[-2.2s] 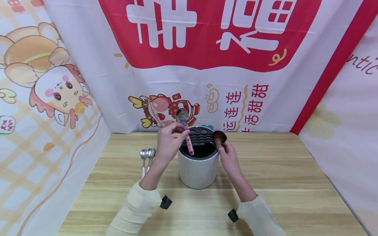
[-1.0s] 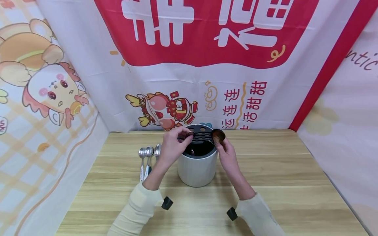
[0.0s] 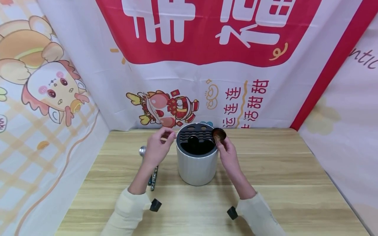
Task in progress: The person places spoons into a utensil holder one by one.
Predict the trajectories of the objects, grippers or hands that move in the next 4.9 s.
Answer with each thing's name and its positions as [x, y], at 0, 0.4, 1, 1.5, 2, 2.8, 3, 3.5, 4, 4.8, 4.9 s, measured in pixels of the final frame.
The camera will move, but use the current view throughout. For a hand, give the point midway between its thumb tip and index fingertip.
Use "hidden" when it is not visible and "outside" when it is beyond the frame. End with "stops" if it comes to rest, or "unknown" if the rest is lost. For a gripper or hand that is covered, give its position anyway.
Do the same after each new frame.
spoon with white patterned handle: [142, 152] [142, 152] [142, 152] [142, 152] [142, 152] [145, 161] [145, 157] [148, 157] [157, 155] [167, 147] [164, 145]
left hand: [173, 133] [162, 139] [148, 152] [141, 157] [140, 160] [140, 162] [141, 158] [147, 154] [151, 152] [160, 142] [161, 140]

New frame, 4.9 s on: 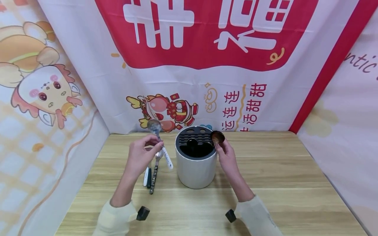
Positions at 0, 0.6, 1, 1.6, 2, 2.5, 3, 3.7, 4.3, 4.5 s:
spoon with white patterned handle: [161, 144] [170, 138] [181, 134] [189, 137] hidden hidden hidden hidden hidden hidden
left hand: [160, 142] [169, 134] [179, 130] [185, 134] [186, 138] [187, 144] [181, 142] [151, 150] [144, 159] [145, 163]

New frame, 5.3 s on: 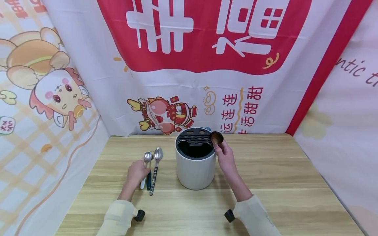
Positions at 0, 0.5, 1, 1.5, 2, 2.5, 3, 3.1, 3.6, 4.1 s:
white-handled spoon: [145, 170] [146, 166] [150, 160] [154, 157] [156, 155] [159, 152] [160, 150] [161, 149] [164, 146] [170, 143]
left hand: [145, 171] [145, 166] [148, 158] [151, 155] [154, 152] [157, 150] [159, 147] [159, 146] [161, 142] [165, 139]

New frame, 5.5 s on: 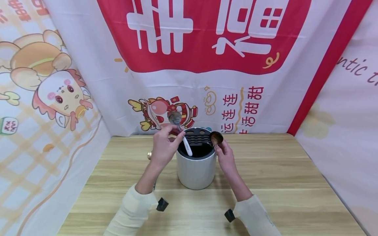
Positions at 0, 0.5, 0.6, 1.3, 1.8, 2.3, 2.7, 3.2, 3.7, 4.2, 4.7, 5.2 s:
white-handled spoon: [182, 134] [187, 143] [187, 144] hidden hidden hidden hidden hidden hidden hidden hidden hidden
gold spoon with dark green handle: [150, 157] [150, 157] [150, 157] [150, 157] [150, 157] [150, 157] [150, 157] [150, 157] [150, 157] [149, 169] [148, 168] [147, 165]
left hand: [181, 131] [185, 135] [186, 135] [187, 138] [185, 141] [174, 140] [165, 144] [154, 150] [149, 158] [149, 166] [146, 166] [146, 161]

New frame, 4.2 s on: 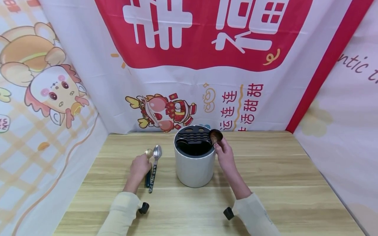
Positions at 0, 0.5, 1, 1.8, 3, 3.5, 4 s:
gold spoon with dark green handle: [148, 169] [146, 168] [145, 165] [152, 159] [160, 149] [167, 141] [174, 133]
left hand: [147, 164] [145, 164] [144, 159] [152, 151] [159, 142] [165, 136] [171, 128]

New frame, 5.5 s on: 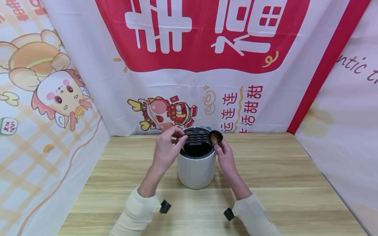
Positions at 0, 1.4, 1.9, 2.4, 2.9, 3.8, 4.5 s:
spoon with black patterned handle: [155, 172] [155, 172] [155, 172] [155, 172] [157, 170] [157, 169] [160, 164]
left hand: [183, 135] [159, 144] [156, 151] [155, 158] [156, 165] [156, 168] [159, 161]

